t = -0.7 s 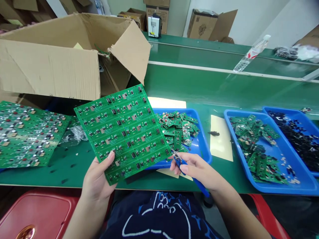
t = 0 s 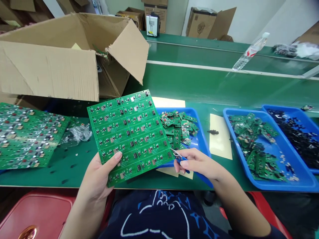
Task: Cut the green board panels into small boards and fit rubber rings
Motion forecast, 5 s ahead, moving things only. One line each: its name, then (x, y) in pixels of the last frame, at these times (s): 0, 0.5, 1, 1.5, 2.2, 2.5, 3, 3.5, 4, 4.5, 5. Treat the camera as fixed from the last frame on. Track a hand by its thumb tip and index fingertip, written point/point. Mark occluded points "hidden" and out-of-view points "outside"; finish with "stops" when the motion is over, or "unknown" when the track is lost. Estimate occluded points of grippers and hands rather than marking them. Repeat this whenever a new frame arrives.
green circuit board panel: (131, 137) (121, 137) (109, 132) (127, 144) (120, 141) (108, 135) (117, 141) (125, 145) (115, 140) (113, 139) (117, 144)
blue-handled cutting pliers: (185, 163) (186, 163) (185, 165) (195, 163) (192, 164) (184, 155) (189, 160) (194, 167) (191, 167) (191, 164) (185, 162)
left hand: (124, 150)/(117, 141) (121, 153)/(111, 150) (115, 159)/(106, 151) (119, 165)/(107, 159) (117, 164)/(108, 148) (121, 165)/(113, 165) (117, 164)/(106, 160) (119, 167)/(106, 156) (115, 167)/(101, 150) (113, 165)/(100, 151) unknown
right hand: (178, 164)/(178, 173) (174, 161)/(171, 165) (173, 161)/(167, 154) (176, 157)/(167, 156) (174, 156)/(178, 161) (167, 148)/(174, 154) (171, 155)/(165, 150) (177, 161)/(174, 164) (173, 159)/(171, 161) (173, 156)/(170, 157) (169, 154)/(164, 151)

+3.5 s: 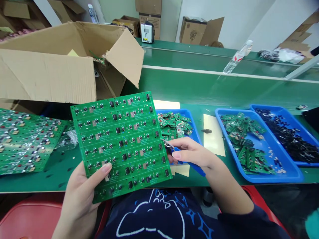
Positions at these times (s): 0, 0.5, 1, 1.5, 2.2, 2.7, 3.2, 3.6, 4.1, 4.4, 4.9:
green circuit board panel: (122, 145) (113, 139) (111, 139) (114, 144) (119, 150) (117, 140) (112, 150) (134, 156) (133, 154) (136, 155) (132, 151)
blue-handled cutting pliers: (179, 153) (177, 152) (176, 150) (173, 152) (177, 141) (172, 137) (206, 131) (211, 138) (211, 138) (211, 138) (206, 138)
left hand: (117, 165)/(104, 156) (113, 164)/(99, 150) (111, 163)/(99, 151) unknown
right hand: (171, 156)/(168, 161) (167, 155)/(166, 157) (167, 152)/(165, 155) (163, 151)/(160, 149) (167, 139)/(168, 145) (159, 133)/(159, 136) (196, 132)/(198, 130) (190, 127)/(188, 127) (166, 122)/(174, 137) (172, 121)/(174, 134) (206, 145)/(209, 136)

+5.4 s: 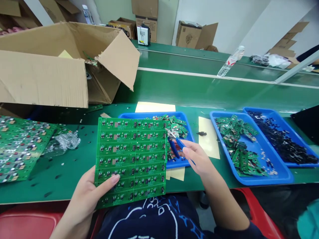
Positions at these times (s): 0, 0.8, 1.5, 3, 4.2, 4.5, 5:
green circuit board panel: (132, 160) (125, 163) hidden outside outside outside outside
blue-handled cutting pliers: (175, 143) (167, 139) (159, 130) (45, 117) (39, 122) (33, 97) (6, 56)
left hand: (124, 173)/(116, 166) (117, 177)/(110, 168) unknown
right hand: (180, 148)/(171, 143) (171, 144)/(163, 137) (160, 133)/(154, 125) (105, 125)/(96, 121) (91, 129)/(88, 122) (92, 111)/(92, 105) (64, 75)/(68, 75)

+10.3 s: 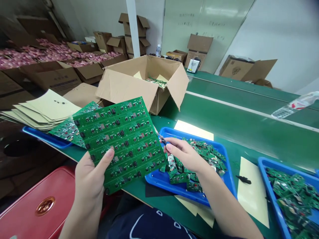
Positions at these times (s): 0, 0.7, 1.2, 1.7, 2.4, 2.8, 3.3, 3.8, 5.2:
green circuit board panel: (122, 144) (122, 145) (128, 148) (119, 134) (115, 136) (120, 137) (117, 137) (106, 129) (110, 141)
blue-handled cutting pliers: (168, 145) (169, 148) (169, 148) (169, 143) (171, 152) (170, 152) (169, 151) (170, 147) (153, 131)
left hand: (113, 149)/(109, 146) (113, 150)/(108, 146) (119, 150)/(114, 145) (122, 149)/(116, 151) (110, 145)/(102, 137) (112, 142)/(106, 135) (111, 141)/(103, 133) (109, 144)/(100, 145) (98, 145)/(96, 141)
right hand: (165, 146)/(158, 145) (166, 149)/(159, 149) (167, 148)/(169, 158) (163, 143)/(164, 146) (168, 155)/(162, 154) (166, 154)/(162, 154) (166, 154)/(161, 155) (163, 149)/(163, 153) (149, 132)/(146, 133)

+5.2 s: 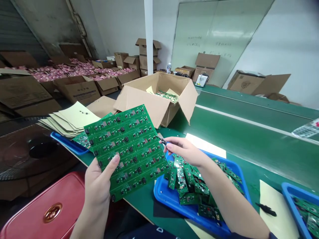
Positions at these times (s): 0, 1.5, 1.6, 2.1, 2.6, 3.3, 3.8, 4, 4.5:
green circuit board panel: (127, 151) (128, 152) (128, 151) (128, 152) (127, 150) (130, 154) (118, 146) (130, 154) (149, 157)
blue-handled cutting pliers: (167, 145) (174, 93) (175, 96) (178, 99) (168, 116) (168, 137) (166, 120) (173, 97) (210, 127)
thin green board edge strip: hidden hidden hidden hidden hidden hidden (157, 104) (169, 84) hidden
left hand: (118, 155)/(115, 150) (122, 155)/(117, 152) (122, 153)/(118, 150) (119, 156)/(115, 151) (119, 153)/(116, 149) (120, 157)/(117, 152) (118, 153)/(113, 154) (123, 157)/(118, 153) (134, 152)/(136, 153)
right hand: (164, 146)/(160, 146) (170, 94)/(178, 95) (171, 94)/(178, 96) (175, 103)/(181, 103) (166, 119)/(164, 119) (161, 134)/(157, 139) (161, 119)/(161, 124) (172, 98)/(177, 99) (203, 127)/(203, 125)

